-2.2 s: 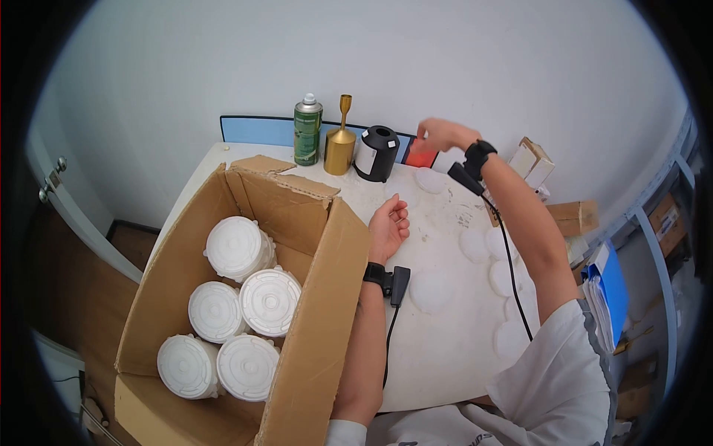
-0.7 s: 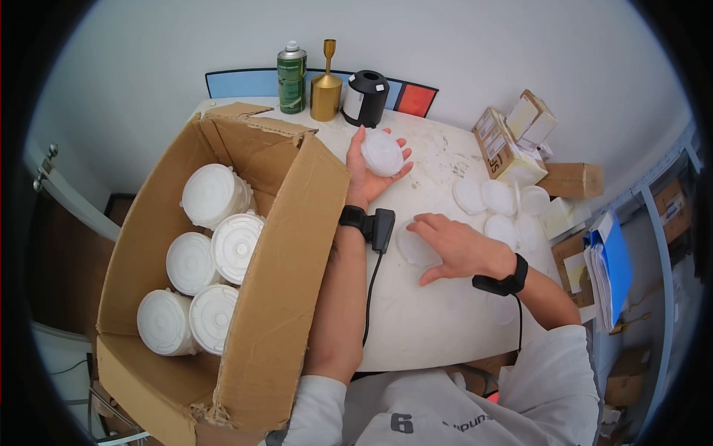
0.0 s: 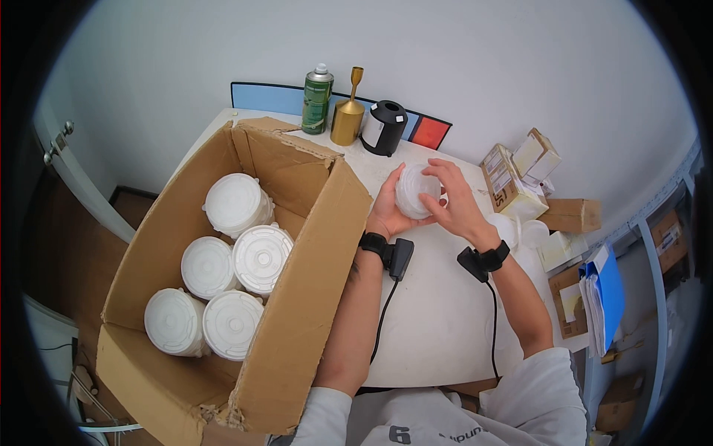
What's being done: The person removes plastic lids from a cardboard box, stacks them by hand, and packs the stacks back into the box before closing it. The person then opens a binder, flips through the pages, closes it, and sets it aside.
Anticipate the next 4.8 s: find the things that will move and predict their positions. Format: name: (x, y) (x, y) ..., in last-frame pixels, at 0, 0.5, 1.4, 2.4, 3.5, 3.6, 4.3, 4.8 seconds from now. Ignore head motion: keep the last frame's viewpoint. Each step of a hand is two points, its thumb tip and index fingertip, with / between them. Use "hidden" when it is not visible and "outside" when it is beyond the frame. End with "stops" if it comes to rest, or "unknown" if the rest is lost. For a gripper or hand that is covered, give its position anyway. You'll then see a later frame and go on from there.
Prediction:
translucent plastic lid stack: (414, 192) (411, 186) (412, 182) (424, 200) (194, 260) stops
translucent plastic lid stack: (477, 225) (477, 225) hidden hidden hidden hidden (499, 229) (437, 217)
left hand: (397, 160)/(431, 170) (392, 159)/(419, 166) (388, 157)/(420, 163) (404, 166)/(441, 178) (259, 190)/(303, 175) (253, 191)/(297, 177) (398, 167)/(406, 173) (436, 193)/(442, 196)
right hand: (424, 192)/(431, 166) (462, 195)/(467, 175) (411, 203)/(421, 164) (433, 195)/(424, 164) (203, 263)/(186, 229) (200, 261)/(180, 232) (500, 235)/(517, 213) (456, 230)/(453, 209)

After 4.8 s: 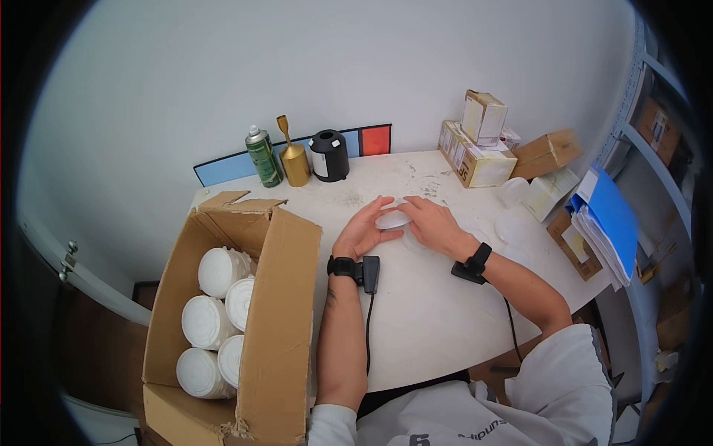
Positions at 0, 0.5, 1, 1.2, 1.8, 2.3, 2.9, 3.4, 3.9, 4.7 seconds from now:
translucent plastic lid stack: (392, 219) (380, 209) (374, 200) (378, 203) (369, 210) (374, 213) (366, 202) (370, 204) (364, 207) (371, 213)
translucent plastic lid: (460, 244) (460, 244) (460, 244) (460, 244) (460, 244) (460, 244) (460, 244) (433, 220) (361, 209) hidden
left hand: (382, 198)/(393, 197) (372, 199)/(371, 187) (346, 187)/(377, 179) (349, 189)/(380, 180) (347, 188)/(373, 181) (348, 186)/(382, 186) (338, 187)/(366, 179) (340, 188)/(368, 177) (333, 189)/(366, 179) (343, 188)/(379, 186)
right hand: (415, 223)/(403, 206) (416, 190)/(413, 178) (381, 222)/(383, 199) (384, 225)/(387, 200) (423, 265)/(419, 233) (377, 236)/(379, 200) (461, 233)/(460, 205) (439, 241)/(425, 196) (371, 230)/(380, 190) (383, 206)/(381, 185)

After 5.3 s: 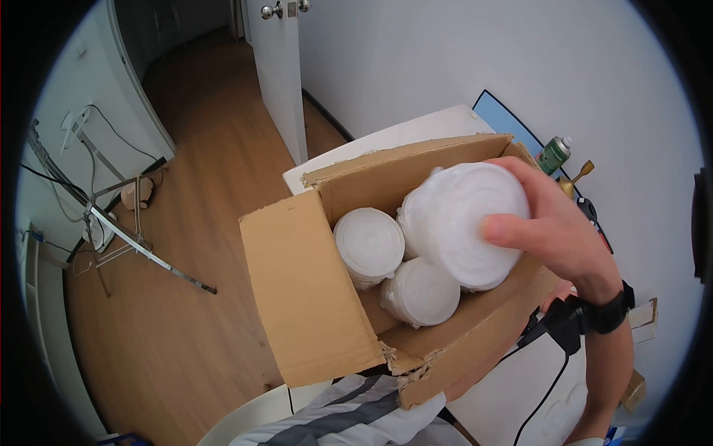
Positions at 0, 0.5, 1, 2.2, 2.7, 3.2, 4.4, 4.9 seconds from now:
translucent plastic lid stack: (474, 223) (373, 236) stops
translucent plastic lid stack: (532, 432) (532, 432) (532, 432) (527, 428) (575, 358) (570, 323) (580, 300) (581, 297)
left hand: (509, 261)/(528, 256) (477, 223)/(481, 217) (580, 264)/(584, 278) (581, 275)/(581, 285) (581, 275)/(581, 284) (588, 290)/(590, 312) (584, 269)/(593, 283) (586, 270)/(593, 283)
right hand: (484, 230)/(487, 173) (406, 266)/(394, 214) (636, 277)/(641, 248) (527, 437)/(549, 427) (570, 370)/(586, 362) (586, 321)/(585, 318) (577, 308)/(592, 312) (576, 312)/(595, 309)

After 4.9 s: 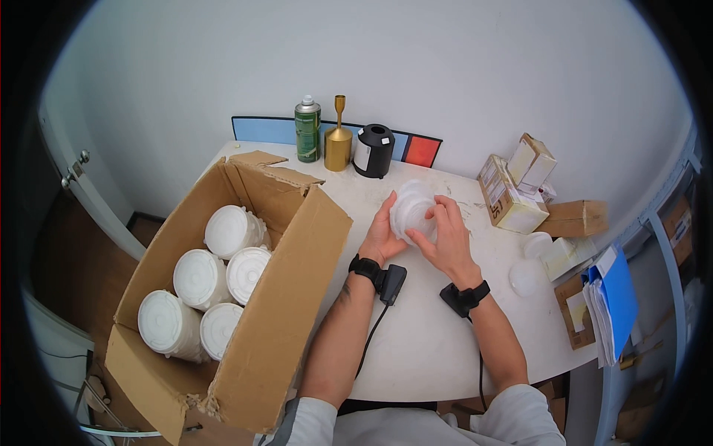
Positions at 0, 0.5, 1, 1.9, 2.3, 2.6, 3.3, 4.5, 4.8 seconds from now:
translucent plastic lid stack: (413, 212) (415, 211) (410, 212) (411, 219) (212, 232) (214, 332) stops
white plastic lid stack: (536, 245) (536, 245) (536, 245) (536, 245) (536, 245) (536, 245) (536, 245) (546, 267) (461, 242)
left hand: (392, 189)/(418, 190) (393, 191)/(415, 188) (394, 192)/(417, 192) (390, 194)/(421, 198) (343, 206)/(379, 208) (286, 213)/(318, 209) (385, 191)/(398, 199) (392, 194)/(401, 203) (426, 207)/(444, 223)
right hand: (413, 231)/(432, 212) (418, 240)/(433, 211) (403, 234)/(416, 203) (416, 214)/(423, 183) (210, 229)/(223, 184) (207, 326)/(207, 295) (520, 270)/(542, 264) (535, 290)/(546, 249) (448, 266)/(468, 215)

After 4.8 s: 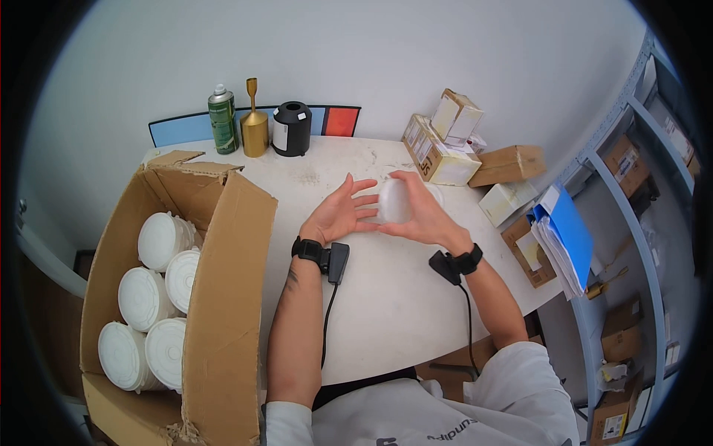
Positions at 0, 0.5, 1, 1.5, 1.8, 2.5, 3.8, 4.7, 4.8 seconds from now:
white plastic lid stack: (394, 202) (343, 195) (341, 204) (155, 170) (152, 235) stops
thin plastic lid stack: (430, 196) (430, 196) hidden hidden hidden (407, 180) (347, 197) stops
left hand: (352, 173)/(374, 186) (309, 162)/(354, 169) (325, 167)/(357, 181) (305, 162)/(348, 169) (304, 167)/(343, 168) (305, 166)/(319, 169) (344, 173)/(353, 171) stops
right hand: (386, 228)/(396, 174) (339, 216)/(343, 161) (331, 230)/(324, 179) (143, 155)/(149, 143) (137, 233)/(150, 206) (397, 193)/(407, 163) (355, 196)/(357, 190) (349, 199)/(356, 195) (350, 200)/(355, 197)

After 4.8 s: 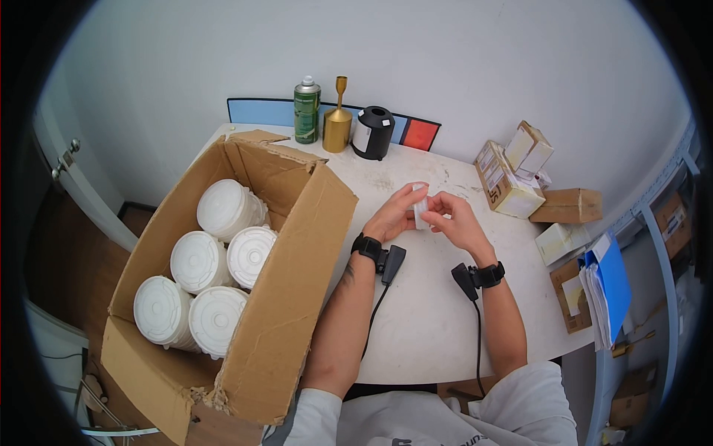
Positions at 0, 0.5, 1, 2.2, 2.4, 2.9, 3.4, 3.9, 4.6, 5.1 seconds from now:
cardboard box: (225, 281) (225, 281) (225, 281) (225, 281) (225, 281) (225, 281) (225, 281) (225, 281) (297, 268) (382, 280)
translucent plastic lid stack: (196, 261) (196, 261) (196, 261) (196, 261) (196, 261) (196, 261) (196, 261) (196, 261) (279, 238) (394, 249)
translucent plastic lid stack: (159, 309) (159, 309) (159, 309) (159, 309) (159, 309) (159, 309) (159, 309) (159, 309) (211, 264) (332, 250)
translucent plastic lid stack: (218, 320) (218, 320) (218, 320) (218, 320) (218, 320) (218, 320) (218, 320) (218, 320) (276, 306) (376, 310)
white plastic lid stack: (221, 206) (221, 206) (221, 206) (221, 206) (221, 206) (221, 206) (221, 206) (221, 206) (332, 203) (451, 230)
thin plastic lid stack: (421, 206) (422, 209) (423, 206) (434, 206) (427, 209) (432, 195) (242, 249) (244, 255) (340, 264) (442, 289)
left hand: (424, 186)/(430, 186) (423, 187)/(430, 186) (427, 190)/(431, 182) (425, 195)/(430, 182) (428, 188)/(427, 184) (404, 168)/(423, 185) (400, 175)/(405, 183) (413, 214)/(409, 210) (441, 367)/(445, 342) (282, 332)/(281, 314)
right hand: (424, 213)/(429, 211) (426, 215)/(430, 213) (425, 218)/(428, 204) (444, 199)/(441, 188) (432, 206)/(431, 189) (441, 192)/(449, 168) (243, 216)/(247, 204) (241, 234)/(254, 212) (428, 219)/(420, 203) (523, 267)/(512, 261)

